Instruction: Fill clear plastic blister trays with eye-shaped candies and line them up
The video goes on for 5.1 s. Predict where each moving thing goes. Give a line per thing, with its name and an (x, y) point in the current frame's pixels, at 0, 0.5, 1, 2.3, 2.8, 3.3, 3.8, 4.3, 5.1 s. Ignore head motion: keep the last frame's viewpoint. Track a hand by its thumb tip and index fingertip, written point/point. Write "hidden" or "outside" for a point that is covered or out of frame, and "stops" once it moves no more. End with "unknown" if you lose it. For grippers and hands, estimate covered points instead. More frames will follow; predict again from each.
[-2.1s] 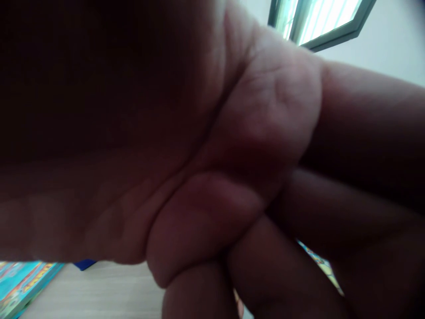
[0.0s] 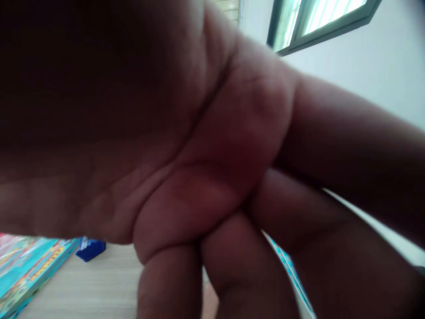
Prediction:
stack of clear plastic blister trays: hidden (249, 250) (229, 263) (224, 243) (228, 242) (224, 240) (225, 244) (224, 240) (223, 240)

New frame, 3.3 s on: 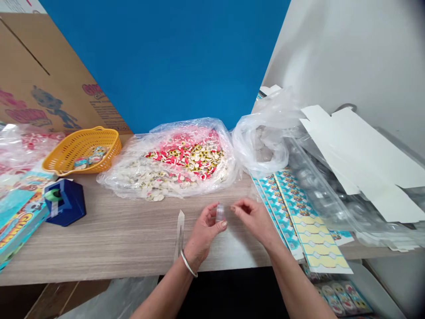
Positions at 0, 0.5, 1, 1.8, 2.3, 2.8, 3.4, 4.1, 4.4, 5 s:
left hand: (228, 222)/(219, 205) (225, 221)/(221, 207) (228, 222)/(219, 205) (228, 223)/(220, 205) (226, 222)/(220, 204) (222, 218)/(219, 207) (225, 221)/(215, 205) (224, 222)/(221, 208) (223, 219)/(216, 206) (218, 215)/(218, 208)
right hand: (232, 206)/(233, 209) (228, 216)/(227, 220) (224, 217)/(222, 219) (224, 219)/(220, 223) (226, 215)/(225, 219) (227, 214)/(227, 218) (229, 208)/(229, 213) (225, 217)/(224, 223) (235, 200)/(235, 202) (230, 215)/(229, 219)

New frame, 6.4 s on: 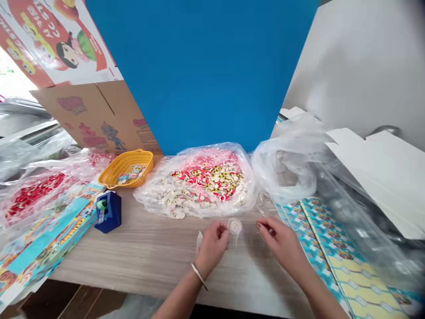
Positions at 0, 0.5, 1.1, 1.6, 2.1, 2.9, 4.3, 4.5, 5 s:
clear plastic blister tray: (234, 232) (206, 192) (204, 194) (205, 195) (206, 196) (204, 194) (223, 220) (236, 226) (266, 238)
yellow eye-shaped candy: hidden hidden (215, 171) (205, 184) (206, 189) (203, 186) (223, 210) (238, 217) (268, 229)
red and white mouth-shaped candy: hidden hidden hidden hidden hidden hidden (223, 228) (236, 235) (264, 246)
left hand: (227, 233)/(229, 232) (206, 193)/(205, 188) (204, 191)/(204, 187) (207, 186)/(206, 186) (207, 188)/(208, 189) (204, 186)/(202, 186) (229, 209)/(225, 208) (241, 217)/(236, 214) (271, 230)/(266, 225)
right hand: (260, 227)/(254, 226) (212, 178)/(211, 176) (216, 177)/(214, 174) (211, 190)/(203, 186) (211, 189)/(208, 191) (215, 180)/(213, 177) (227, 214)/(224, 212) (239, 224)/(236, 214) (306, 200)/(299, 194)

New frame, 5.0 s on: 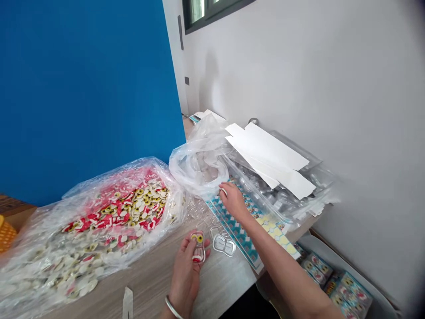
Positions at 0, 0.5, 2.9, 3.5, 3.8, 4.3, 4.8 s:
clear plastic blister tray: (198, 247) (193, 241) outside stops
clear plastic blister tray: hidden hidden (222, 248) (164, 269) (130, 249) (129, 242) (129, 241)
yellow eye-shaped candy: (197, 237) (193, 232) hidden outside stops
red and white mouth-shaped candy: (197, 257) (192, 251) outside stops
left hand: (199, 237)/(196, 233) (193, 229)/(191, 227) outside (171, 267)/(177, 261) (136, 247)/(131, 236) (125, 234)/(135, 231) (126, 229)/(134, 230)
right hand: (222, 191)/(218, 188) (205, 179)/(209, 173) (231, 259)/(228, 247) (174, 279)/(174, 287) (151, 220)/(145, 222) (135, 228)/(130, 230) (140, 213)/(141, 213)

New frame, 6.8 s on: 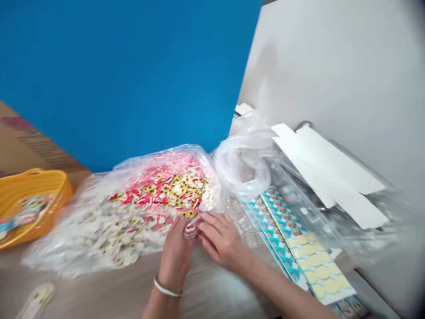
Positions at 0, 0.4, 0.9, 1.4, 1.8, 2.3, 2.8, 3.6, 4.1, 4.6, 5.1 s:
clear plastic blister tray: (191, 224) (202, 224) (205, 222) (211, 240) (118, 288) (53, 299) (56, 304) stops
clear plastic blister tray: hidden hidden hidden hidden hidden hidden (254, 245) (230, 253) (191, 248) (170, 224) (174, 215)
yellow eye-shaped candy: hidden (200, 213) (203, 214) (206, 233) (121, 280) (65, 291) (67, 288) stops
red and white mouth-shaped candy: hidden (199, 229) (204, 228) (213, 245) (170, 263) (115, 287) (51, 314) stops
right hand: (207, 232)/(199, 223) (247, 170)/(246, 166) (250, 173)/(248, 173) (218, 243)/(216, 242) (204, 272)/(204, 265) (205, 294)/(203, 289) (256, 249)/(254, 239) (230, 226)/(224, 221) (186, 192)/(186, 191) (185, 190)/(182, 188) (181, 199)/(178, 197)

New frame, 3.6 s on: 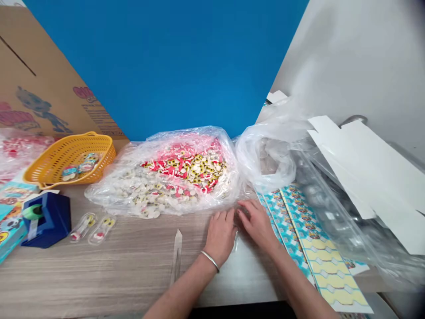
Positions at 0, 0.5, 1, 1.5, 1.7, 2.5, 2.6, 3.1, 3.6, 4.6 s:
clear plastic blister tray: (236, 232) (202, 217) (186, 194) (190, 188) (189, 189) (190, 190) (190, 190) (190, 190) (195, 191) (219, 189)
yellow eye-shaped candy: hidden hidden hidden (197, 173) (191, 183) (189, 183) (189, 183) (189, 183) (196, 181) (219, 182)
left hand: (233, 228)/(235, 211) (198, 201)/(197, 202) (181, 183)/(182, 186) (187, 178)/(190, 176) (186, 177)/(193, 176) (184, 179)/(186, 178) (184, 180)/(186, 178) (184, 179)/(186, 178) (195, 182)/(197, 176) (220, 184)/(218, 177)
right hand: (240, 209)/(235, 204) (203, 171)/(203, 171) (202, 169)/(200, 167) (197, 176)/(196, 174) (194, 185)/(189, 184) (208, 175)/(206, 176) (204, 176)/(204, 177) (207, 178)/(205, 179) (199, 196)/(196, 198) (269, 167)/(273, 165)

